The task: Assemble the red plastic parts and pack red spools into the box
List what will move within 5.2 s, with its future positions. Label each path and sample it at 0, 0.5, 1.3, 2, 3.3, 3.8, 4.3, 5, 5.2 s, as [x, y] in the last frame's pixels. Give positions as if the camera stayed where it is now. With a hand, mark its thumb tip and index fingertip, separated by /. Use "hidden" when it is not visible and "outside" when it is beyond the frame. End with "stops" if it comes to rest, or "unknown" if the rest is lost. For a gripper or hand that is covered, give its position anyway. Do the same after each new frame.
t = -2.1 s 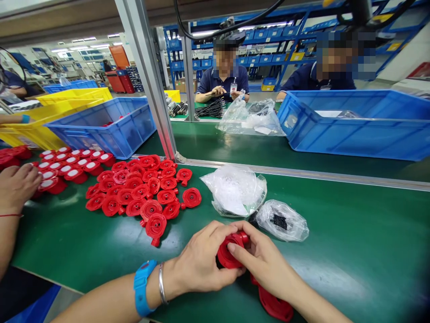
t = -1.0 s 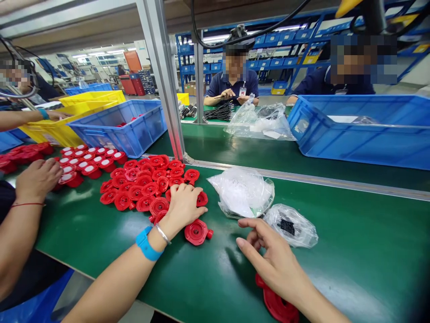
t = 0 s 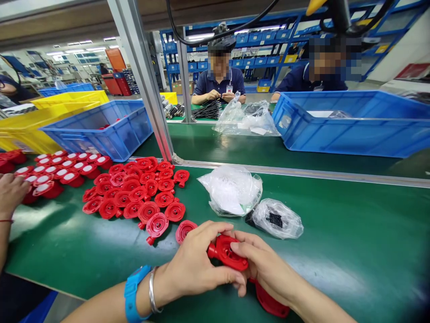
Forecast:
red round plastic housing: [230, 252] [226, 250] [187, 195] [184, 192] stops
red round plastic housing: [271, 301] [271, 301] [265, 290] [236, 263] [223, 236] [221, 233] [225, 238] [228, 238] [225, 233]
small pale pin: hidden hidden hidden hidden hidden [238, 223] [229, 236] [230, 235] [226, 230]
left hand: [242, 283]/[232, 229] [222, 254]/[235, 226] [192, 209]/[198, 193] [243, 290]/[243, 253] [214, 228]/[229, 229] [216, 226]/[227, 227] [221, 238]/[230, 229] [223, 237]/[229, 231] [219, 230]/[226, 229]
right hand: [227, 244]/[223, 249] [230, 243]/[224, 240] [285, 304]/[263, 278] [268, 203]/[265, 206] [252, 202]/[248, 202] [243, 228]/[242, 224] [236, 238]/[230, 236] [239, 240]/[232, 233] [244, 240]/[232, 229]

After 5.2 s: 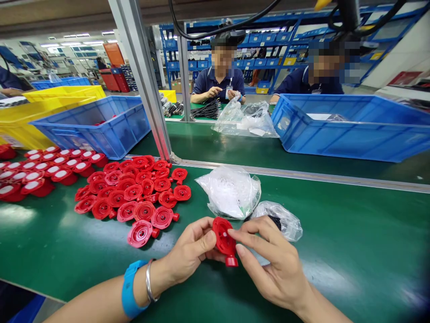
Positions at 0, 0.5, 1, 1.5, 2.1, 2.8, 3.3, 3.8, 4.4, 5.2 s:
red round plastic housing: [224, 238] [223, 242] [221, 230] [224, 236] [227, 246] [226, 246] [224, 245] [223, 243] [229, 244] [226, 248]
small black insert: hidden hidden hidden [267, 215] [230, 243] [229, 244] hidden hidden [230, 241] [228, 244]
left hand: [218, 235]/[225, 232] [223, 241]/[225, 238] [220, 227]/[224, 228] [221, 233]/[227, 232] [226, 245]/[230, 237] [225, 250]/[228, 237] [223, 251]/[227, 233] [221, 249]/[227, 235] [225, 243]/[231, 236] [223, 248]/[229, 237]
right hand: [243, 245]/[231, 233] [238, 249]/[231, 259] [276, 216]/[276, 226] [274, 216]/[274, 222] [238, 245]/[231, 243] [234, 243]/[233, 242] [238, 247]/[228, 240] [237, 254]/[227, 250] [235, 239]/[229, 242] [236, 245]/[230, 243]

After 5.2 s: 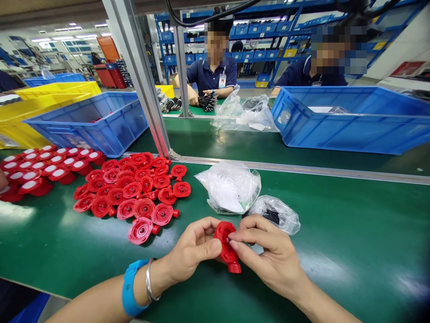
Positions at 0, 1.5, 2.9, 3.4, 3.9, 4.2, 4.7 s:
red round plastic housing: [226, 243] [231, 245] [223, 235] [223, 233] [226, 242] [225, 232] [230, 238]
small black insert: [228, 240] [232, 241] [223, 231] hidden hidden hidden hidden
left hand: [223, 244]/[229, 232] [226, 247]/[231, 236] [215, 224]/[226, 226] [215, 222]/[225, 230] [223, 237]/[224, 238] [221, 236]/[227, 221] [229, 258]/[232, 224]
right hand: [236, 240]/[230, 238] [236, 242]/[233, 242] [249, 247]/[234, 226] [242, 248]/[228, 231] [238, 259]/[228, 253] [242, 243]/[230, 228] [236, 237]/[229, 219]

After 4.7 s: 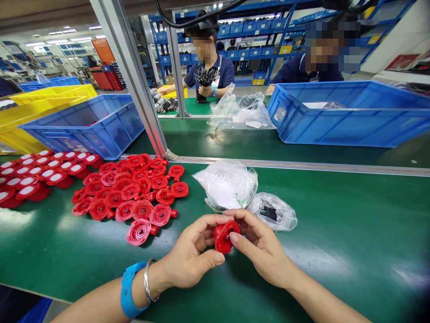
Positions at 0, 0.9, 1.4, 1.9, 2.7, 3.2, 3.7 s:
red round plastic housing: [226, 236] [227, 245] [224, 233] [221, 226] [214, 232] [193, 210] [180, 193]
left hand: [225, 256]/[227, 222] [229, 273]/[231, 233] [222, 251]/[222, 221] [211, 221]/[223, 221] [215, 227]/[218, 226] [190, 212]/[197, 198] [185, 205]/[187, 187]
right hand: [233, 235]/[225, 217] [231, 243]/[226, 224] [231, 235]/[223, 216] [229, 239]/[228, 221] [224, 241]/[213, 230] [220, 244]/[212, 228] [217, 250]/[209, 235]

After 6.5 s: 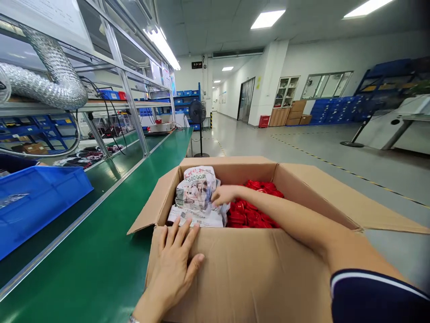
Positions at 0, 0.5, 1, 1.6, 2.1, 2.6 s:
right hand: [209, 196]/[215, 193] [240, 219]/[235, 200] [246, 219]/[234, 204] [244, 218]/[232, 206] [234, 233]/[223, 206] unknown

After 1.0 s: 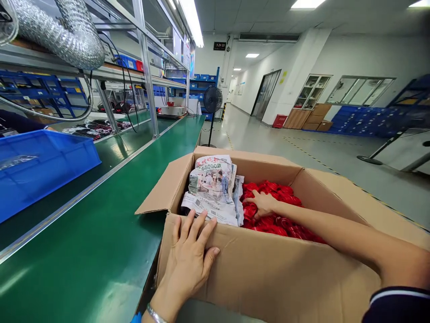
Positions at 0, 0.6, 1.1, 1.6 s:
right hand: [257, 220]/[244, 202] [256, 218]/[242, 204] [243, 231]/[232, 202] unknown

